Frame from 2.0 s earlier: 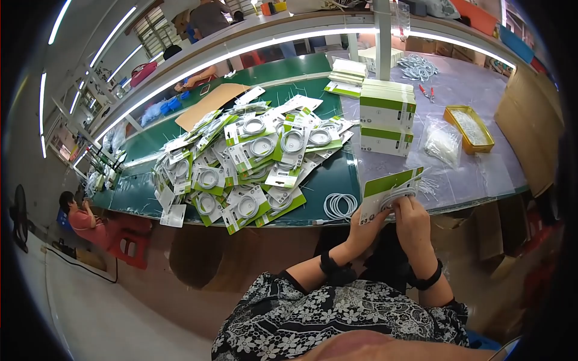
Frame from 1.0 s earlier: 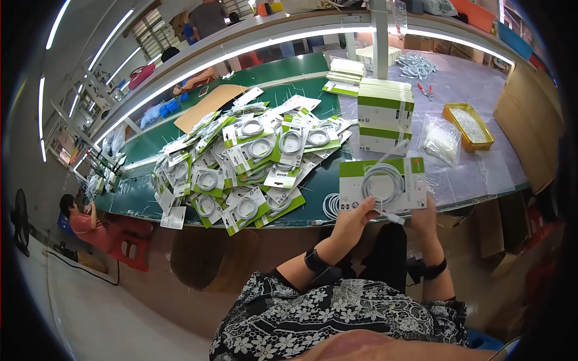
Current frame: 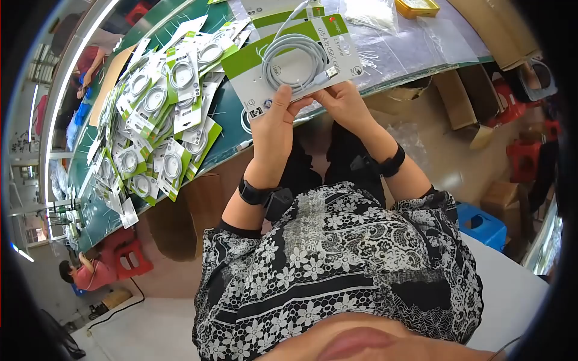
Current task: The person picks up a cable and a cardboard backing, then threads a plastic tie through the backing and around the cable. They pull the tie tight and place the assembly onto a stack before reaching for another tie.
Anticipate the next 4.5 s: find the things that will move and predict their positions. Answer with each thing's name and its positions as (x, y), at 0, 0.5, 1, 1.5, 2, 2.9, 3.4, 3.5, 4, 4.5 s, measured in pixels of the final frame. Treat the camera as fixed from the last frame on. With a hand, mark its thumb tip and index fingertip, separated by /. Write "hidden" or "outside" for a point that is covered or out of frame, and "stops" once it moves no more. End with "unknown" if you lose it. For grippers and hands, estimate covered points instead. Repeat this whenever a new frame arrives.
green and white cardboard backing card: (291, 65) (294, 74) (278, 71) (282, 78) (294, 89) (288, 83) (300, 93) (296, 94) (300, 91) (282, 78)
coiled white USB cable: (294, 63) (299, 75) (286, 69) (291, 76) (301, 86) (294, 82) (302, 91) (302, 93) (302, 90) (283, 78)
left hand: (285, 87)/(282, 71) (290, 94)/(287, 78) (280, 95)/(273, 76) (289, 101)/(282, 82) (296, 109)/(294, 92) (289, 105)/(284, 87) (292, 115)/(292, 101) (293, 115)/(295, 104) (287, 108)/(289, 106) (273, 102)/(286, 97)
right hand: (312, 90)/(308, 81) (330, 94)/(327, 91) (314, 94)/(310, 88) (319, 95)/(308, 85) (322, 97)/(315, 93) (348, 75)/(347, 66) (313, 110)/(309, 91) (310, 113)/(307, 94) (309, 107)/(309, 98) (323, 110)/(328, 79)

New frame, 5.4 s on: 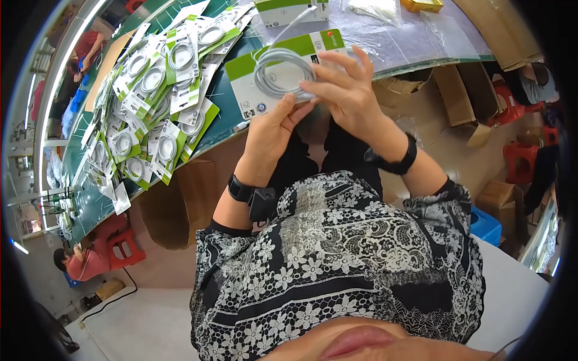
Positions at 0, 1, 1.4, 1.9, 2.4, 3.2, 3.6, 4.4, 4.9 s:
green and white cardboard backing card: (284, 74) (286, 73) (294, 71) (285, 66) (318, 81) (313, 66) (313, 78) (312, 82) (329, 100)
coiled white USB cable: (284, 73) (285, 68) (293, 65) (283, 62) (316, 84) (318, 71) (319, 79) (327, 80) (342, 108)
left hand: (290, 92)/(289, 75) (288, 86)/(296, 77) (284, 85)/(299, 80) (281, 83)/(297, 80) (265, 98)/(276, 95) (297, 81)/(303, 71) (307, 95)/(307, 84) (308, 94)/(305, 81) (320, 105)/(317, 89)
right hand: (319, 93)/(305, 84) (314, 91)/(303, 81) (315, 95)/(313, 88) (306, 96)/(305, 84) (347, 56)/(337, 46) (316, 91)/(320, 83) (321, 97)/(329, 93) (329, 102)/(333, 96) (339, 105)/(331, 99)

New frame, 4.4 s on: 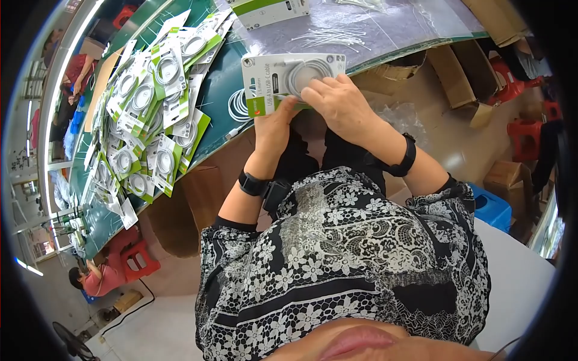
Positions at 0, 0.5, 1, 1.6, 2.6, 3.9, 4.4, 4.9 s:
green and white cardboard backing card: (294, 83) (313, 100) (306, 97) (298, 87) (289, 84) (253, 98) (250, 100) (256, 100)
coiled white USB cable: (309, 79) (327, 107) (318, 99) (316, 86) (306, 78) (260, 95) (261, 93) (267, 93)
left hand: (290, 96)/(287, 83) (304, 106)/(300, 90) (295, 104)/(291, 88) (293, 94)/(288, 81) (288, 99)/(287, 84) (247, 119)/(241, 113) (247, 121)/(249, 119) (253, 122)/(254, 119)
right hand: (312, 102)/(315, 96) (323, 104)/(313, 99) (335, 76)/(330, 59) (324, 77)/(327, 60) (316, 97)/(315, 86) (332, 33)/(332, 34) (324, 35)/(326, 32) (328, 34)/(328, 32)

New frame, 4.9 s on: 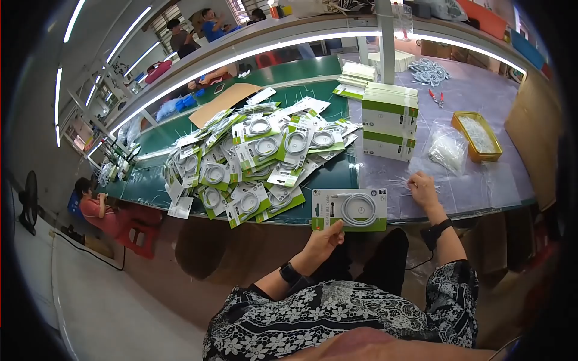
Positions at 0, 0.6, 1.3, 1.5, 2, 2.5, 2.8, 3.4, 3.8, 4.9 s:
green and white cardboard backing card: (349, 209) (366, 179) (360, 156) (360, 156) (363, 159) (397, 178) (392, 177) (384, 183) (390, 187) (413, 230)
coiled white USB cable: (358, 209) (365, 176) hidden hidden hidden (399, 176) (401, 177) (393, 184) (395, 185) hidden
white plastic zip tie: (408, 184) (413, 179) (378, 190) (377, 189) (376, 189) (387, 200) (390, 204) (383, 211) (386, 215) hidden
left hand: (339, 222)/(340, 221) (348, 194)/(355, 196) (356, 180)/(359, 181) (356, 180)/(360, 181) (357, 181)/(363, 182) (378, 188)/(387, 187) (383, 191)/(387, 183) (378, 197)/(381, 189) (378, 197)/(386, 192) (397, 222)/(405, 211)
right hand: (410, 186)/(411, 185) (419, 178)/(420, 177) (394, 199)/(396, 196) (392, 199)/(395, 196) (391, 197)/(393, 193) (403, 203)/(404, 194) (412, 211)/(413, 204) (403, 212)/(401, 205) (395, 215)/(392, 209) (394, 223)/(398, 212)

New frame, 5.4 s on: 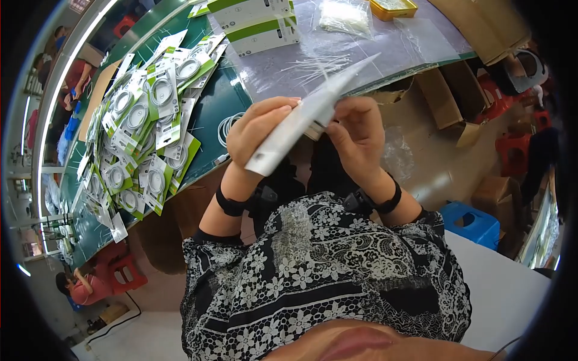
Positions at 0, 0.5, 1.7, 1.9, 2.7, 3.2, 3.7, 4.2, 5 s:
green and white cardboard backing card: (307, 116) (274, 96) (290, 88) (289, 91) (281, 99) (262, 97) (280, 107) (278, 105) (277, 81)
coiled white USB cable: hidden (298, 90) (298, 88) (296, 89) (292, 94) (277, 87) (302, 102) (298, 99) (290, 91)
white plastic zip tie: hidden (297, 106) (295, 119) (294, 118) (294, 113) (273, 106) hidden hidden hidden
left hand: (294, 123)/(288, 108) (270, 121)/(257, 98) (274, 117)/(285, 101) (273, 116)/(283, 103) (270, 116)/(276, 104) (268, 113)/(262, 102) (281, 124)/(277, 112) (282, 120)/(279, 106) (282, 110)/(286, 103)
right hand: (327, 129)/(337, 103) (323, 120)/(319, 111) (304, 109)/(307, 77) (299, 108)/(298, 77) (302, 110)/(295, 97) (316, 90)/(317, 71) (304, 102)/(304, 81) (310, 96)/(314, 58) (297, 100)/(309, 93)

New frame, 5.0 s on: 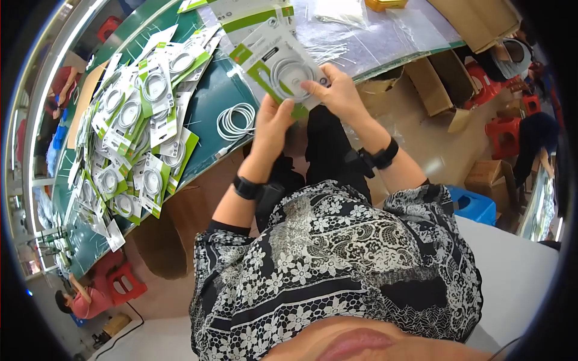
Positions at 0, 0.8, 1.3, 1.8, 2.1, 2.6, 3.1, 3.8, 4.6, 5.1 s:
green and white cardboard backing card: (280, 69) (297, 93) (288, 91) (287, 91) (290, 85) (286, 92) (292, 102) (271, 90) (277, 101) (271, 134)
coiled white USB cable: (293, 79) (306, 102) (297, 99) (301, 101) (306, 100) (299, 104) (306, 118) (294, 98) (284, 109) (276, 144)
left hand: (286, 97)/(289, 91) (311, 122)/(301, 103) (282, 108)/(291, 100) (288, 109)/(293, 100) (296, 113)/(290, 101) (290, 112)/(290, 101) (295, 121)/(297, 107) (283, 110)/(280, 97) (279, 125)/(273, 108) (272, 159)/(267, 140)
right hand: (302, 87)/(311, 80) (303, 92)/(297, 86) (314, 88)/(316, 56) (312, 106)/(318, 75) (316, 97)/(330, 90) (308, 95)/(312, 86) (304, 109)/(291, 108) (298, 121)/(302, 109) (303, 117)/(307, 87) (306, 56)/(308, 53)

